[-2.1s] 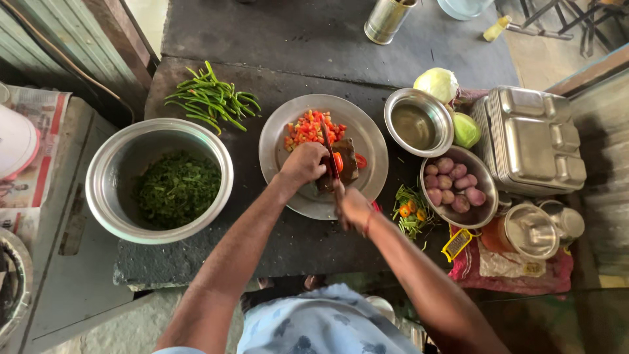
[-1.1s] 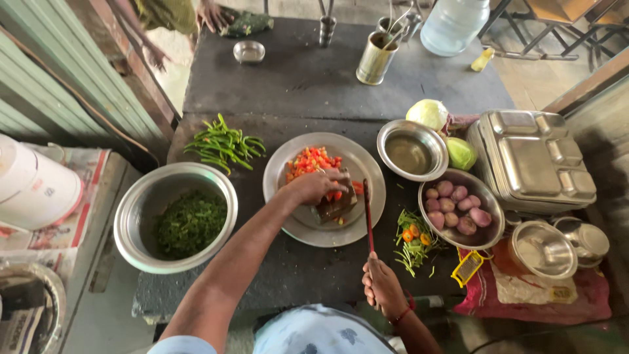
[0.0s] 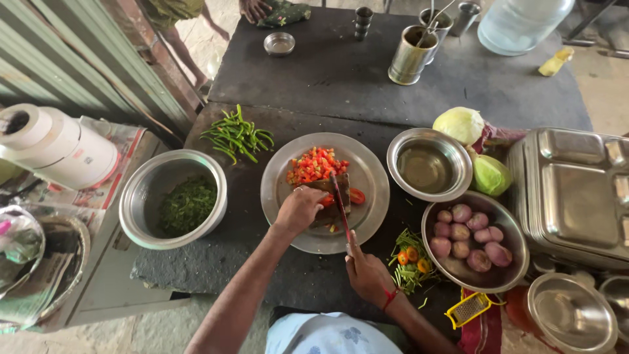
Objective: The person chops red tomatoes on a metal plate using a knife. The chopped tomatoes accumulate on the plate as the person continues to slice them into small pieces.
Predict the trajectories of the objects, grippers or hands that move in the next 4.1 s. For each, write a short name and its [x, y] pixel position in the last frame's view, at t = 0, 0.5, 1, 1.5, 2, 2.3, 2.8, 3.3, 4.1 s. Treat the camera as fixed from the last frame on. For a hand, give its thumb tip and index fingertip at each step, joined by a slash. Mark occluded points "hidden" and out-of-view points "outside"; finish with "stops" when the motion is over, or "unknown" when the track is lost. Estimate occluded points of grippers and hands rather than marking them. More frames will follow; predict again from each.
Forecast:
knife with red blade: [340, 206] [334, 207] [330, 209] [323, 173] [329, 190] [325, 211] [325, 204] [323, 189] [318, 176]
right hand: [348, 260]/[355, 228] [335, 266]/[342, 235] [331, 267]/[339, 235] [329, 228]/[334, 195] [329, 241]/[337, 208] [329, 272]/[336, 237] [324, 259]/[333, 227] [323, 232]/[332, 201] [329, 233]/[330, 201]

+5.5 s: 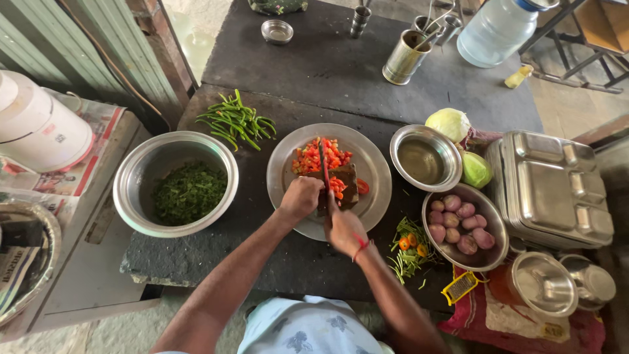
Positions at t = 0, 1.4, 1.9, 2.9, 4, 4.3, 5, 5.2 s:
knife with red blade: [324, 169] [405, 199] [409, 202] [405, 197] [347, 189] [343, 181] [342, 178] [340, 172]
tomato piece: [363, 186] [363, 186] [363, 186] [352, 164] [336, 183] stops
left hand: [320, 190]/[319, 192] [358, 165]/[358, 141] [347, 204]/[356, 174] [360, 173]/[356, 157] [333, 187]/[337, 177] stops
right hand: [328, 223]/[335, 192] [394, 255]/[407, 226] [402, 256]/[414, 228] [403, 246]/[412, 217] [353, 232]/[356, 198] [349, 224]/[353, 189] [347, 232]/[353, 198] [343, 220]/[349, 187]

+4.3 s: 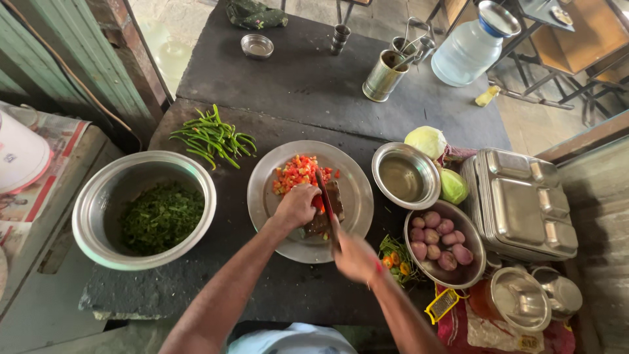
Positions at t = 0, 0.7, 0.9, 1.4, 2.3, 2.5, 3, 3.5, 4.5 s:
knife with red blade: [326, 202] [324, 198] [322, 192] [323, 213] [323, 216] [317, 181] [317, 186] [317, 207] [318, 207]
right hand: [333, 246]/[336, 210] [330, 254]/[336, 219] [327, 242]/[332, 207] [327, 258]/[329, 222] [327, 267]/[334, 232] [322, 230]/[325, 197] [321, 237]/[324, 204] [316, 257]/[326, 225] [321, 261]/[326, 226]

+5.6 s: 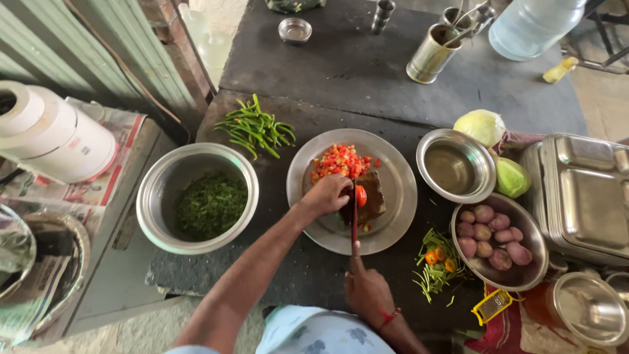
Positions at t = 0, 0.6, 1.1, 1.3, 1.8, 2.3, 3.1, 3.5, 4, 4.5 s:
knife with red blade: [355, 218] [407, 215] [375, 205] [377, 205] [365, 202] [366, 208] [365, 193] [368, 210] [363, 204] [363, 205]
left hand: [347, 198]/[349, 190] [349, 197]/[363, 196] [353, 203]/[357, 189] [350, 205]/[353, 189] [354, 199]/[358, 195] [356, 200]/[361, 198] [359, 203]/[362, 196] [352, 201]/[356, 199] [352, 202]/[360, 200] [354, 204]/[353, 199]
right hand: [349, 273]/[362, 238] [396, 267]/[412, 232] [386, 260]/[388, 225] [387, 264]/[389, 226] [373, 258]/[377, 223] [370, 266]/[376, 228] [370, 243]/[376, 210] [378, 269]/[382, 234] [373, 256]/[375, 219] [368, 260]/[375, 224]

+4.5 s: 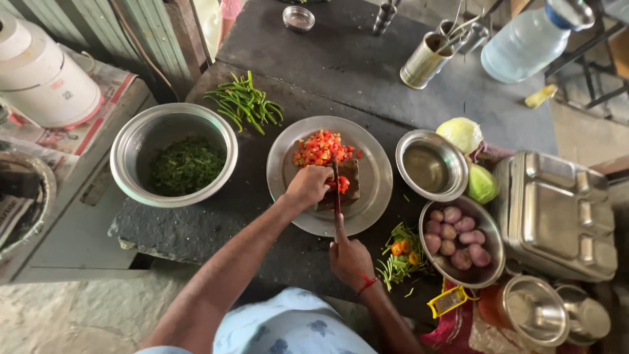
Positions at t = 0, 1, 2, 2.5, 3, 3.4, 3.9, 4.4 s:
knife with red blade: [336, 189] [334, 197] [324, 158] [357, 188] [390, 206] [397, 198] [378, 179] [392, 189]
left hand: [328, 186]/[328, 182] [325, 185]/[326, 184] [324, 185]/[322, 185] [330, 181]/[328, 170] [352, 154]/[355, 135] [352, 216]/[349, 214] [323, 221]/[323, 213] [349, 223]/[347, 220]
right hand: [334, 242]/[345, 208] [337, 249]/[345, 213] [332, 214]/[336, 179] [352, 240]/[361, 208] [374, 261]/[390, 229] [378, 244]/[397, 219] [362, 222]/[371, 204] [369, 225]/[369, 217]

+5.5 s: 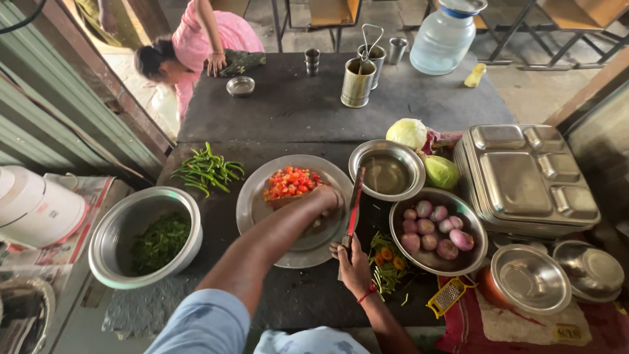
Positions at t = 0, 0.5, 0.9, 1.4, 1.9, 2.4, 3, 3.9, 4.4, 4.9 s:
knife with red blade: [355, 204] [360, 207] [361, 199] [348, 194] [342, 193] [337, 192] [300, 224] [301, 211] [301, 263] hidden
wooden chopping block: [307, 211] [307, 211] [294, 213] [288, 215] [274, 207] [237, 207] [217, 215] [237, 240] [244, 246] [240, 248]
pile of chopped tomatoes: [292, 183] [292, 183] [292, 183] [292, 183] [292, 183] [292, 183] [283, 197] [261, 198] [245, 201] [245, 201]
round metal plate: [297, 210] [297, 210] [297, 210] [288, 215] [282, 216] [277, 210] stops
left hand: [334, 210]/[335, 210] [335, 196]/[338, 191] [306, 239]/[300, 195] [307, 239]/[304, 200] [283, 198]/[292, 187] [227, 214]/[251, 198] [209, 231]/[230, 207] [233, 259]/[257, 223] [242, 264]/[264, 228] [236, 266]/[261, 229]
right hand: [341, 247]/[347, 230] [344, 246]/[345, 235] [345, 241]/[350, 232] [345, 220]/[355, 212] [345, 221]/[351, 213] [330, 236]/[330, 231] [293, 268]/[300, 247] [308, 246]/[309, 223] [295, 274]/[294, 261] [309, 247]/[301, 228]

